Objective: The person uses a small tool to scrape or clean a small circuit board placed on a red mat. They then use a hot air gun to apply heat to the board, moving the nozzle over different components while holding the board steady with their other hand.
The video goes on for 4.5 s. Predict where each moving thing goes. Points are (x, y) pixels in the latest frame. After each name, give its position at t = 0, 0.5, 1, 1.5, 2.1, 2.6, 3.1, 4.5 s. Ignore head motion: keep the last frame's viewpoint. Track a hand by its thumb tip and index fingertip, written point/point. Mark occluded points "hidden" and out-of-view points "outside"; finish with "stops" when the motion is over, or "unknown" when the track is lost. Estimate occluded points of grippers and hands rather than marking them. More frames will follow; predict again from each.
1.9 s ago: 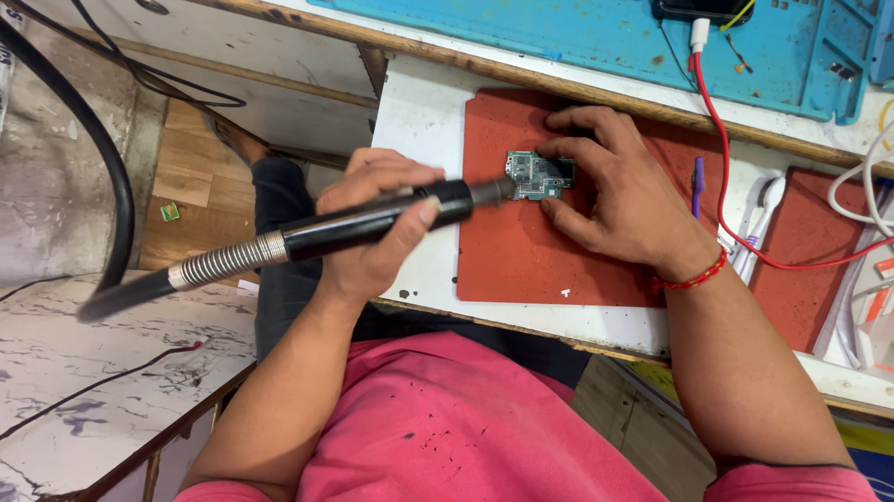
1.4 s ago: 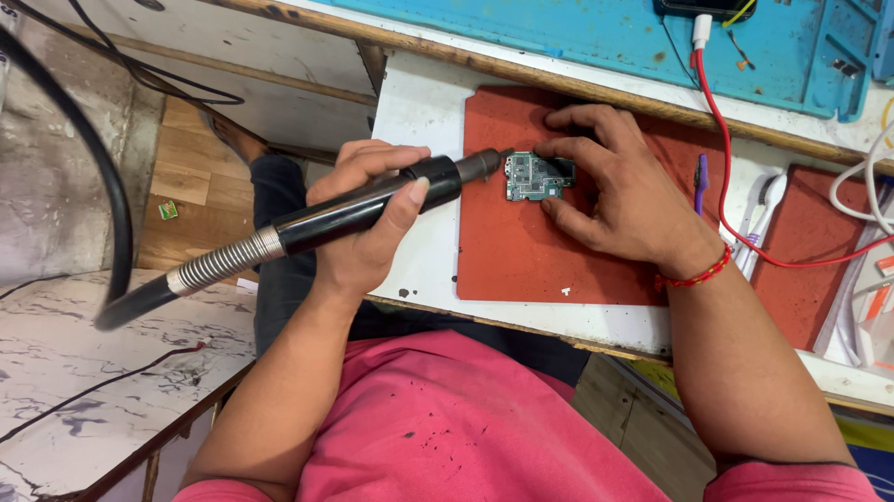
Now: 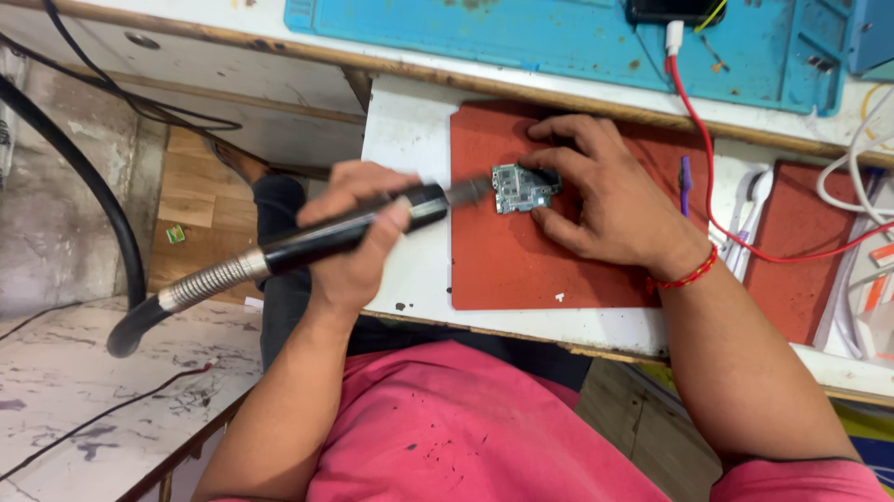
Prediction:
black hot air gun: (339, 234) (357, 243) (351, 242) (351, 232) (352, 240) (350, 223) (339, 230) (357, 237)
small green circuit board: (525, 187) (526, 185) (522, 189) (529, 190) (527, 184) (527, 181) (525, 180) (507, 187)
left hand: (408, 211)/(405, 184) (423, 223)/(422, 196) (421, 223)/(423, 195) (425, 214)/(426, 189) (419, 216)/(419, 191) (415, 208)/(414, 188) (409, 207)/(407, 182) (430, 219)/(425, 189)

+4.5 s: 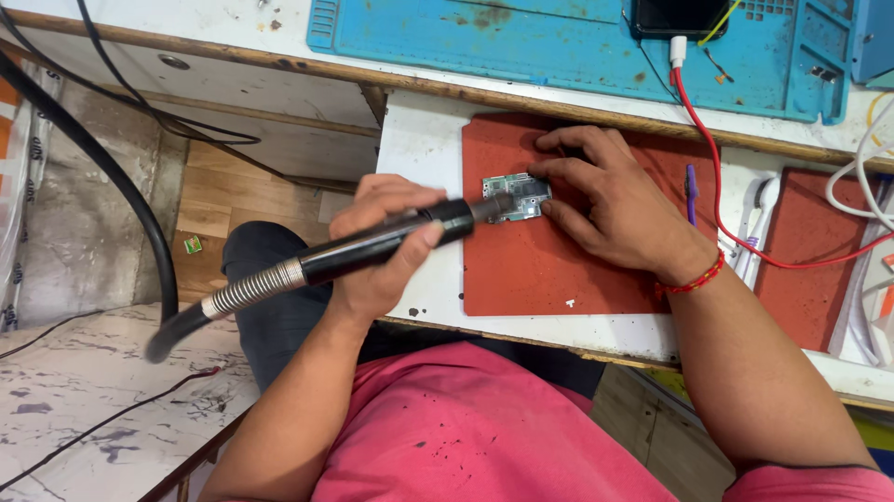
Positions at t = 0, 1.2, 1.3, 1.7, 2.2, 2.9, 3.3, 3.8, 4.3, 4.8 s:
black hot air gun: (369, 247) (369, 255) (357, 239) (365, 243) (350, 247) (365, 252) (361, 243) (364, 253) (368, 258) (360, 251)
left hand: (440, 229)/(435, 199) (439, 235)/(437, 204) (430, 225)/(426, 195) (440, 228)/(432, 197) (423, 221)/(420, 194) (435, 228)/(431, 200) (438, 228)/(430, 196) (433, 229)/(428, 199) (438, 240)/(436, 211) (435, 236)/(434, 207)
right hand: (550, 209)/(532, 169) (543, 215)/(535, 171) (545, 214)/(536, 170) (546, 214)/(531, 167) (537, 233)/(572, 202) (556, 224)/(530, 148) (545, 231)/(530, 156) stops

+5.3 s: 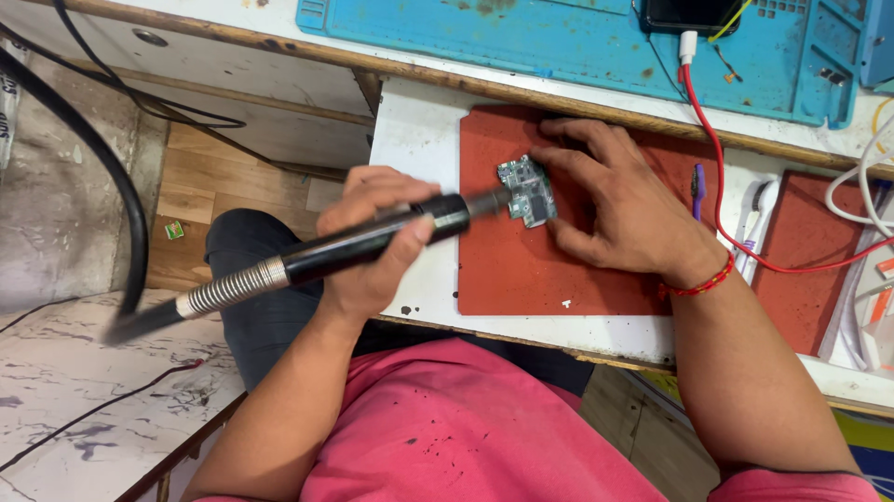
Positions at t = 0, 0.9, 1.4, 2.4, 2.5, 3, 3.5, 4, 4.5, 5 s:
small green circuit board: (527, 191) (531, 178) (527, 185) (526, 184) (527, 182) (516, 199) (511, 201) stops
left hand: (437, 235)/(433, 203) (434, 234)/(430, 202) (424, 221)/(419, 194) (418, 215)/(416, 189) (429, 227)/(426, 198) (431, 219)/(422, 192) (433, 223)/(427, 192) stops
right hand: (556, 226)/(534, 148) (565, 195)/(543, 150) (563, 195)/(539, 157) (564, 193)/(538, 147) (563, 193)/(539, 147) (548, 207)/(534, 159) (546, 212)/(531, 167) stops

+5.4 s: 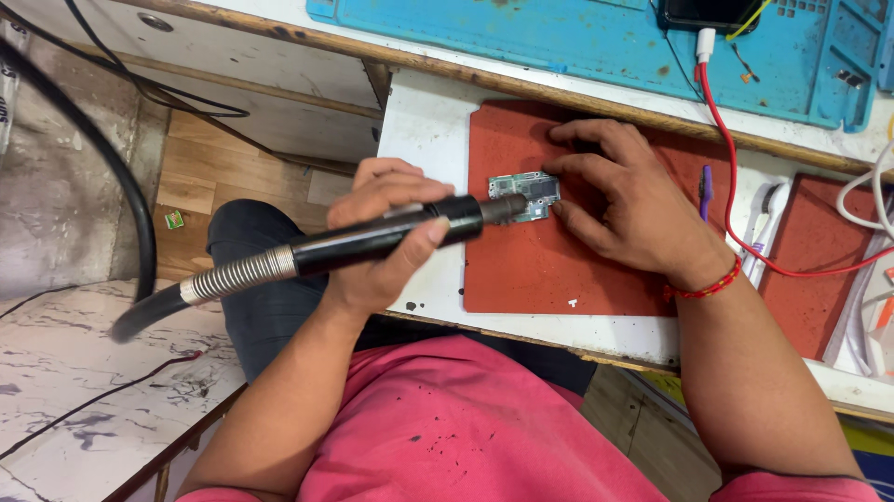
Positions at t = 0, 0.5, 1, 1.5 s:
small green circuit board: (524, 195) (528, 192) (532, 189) (541, 185)

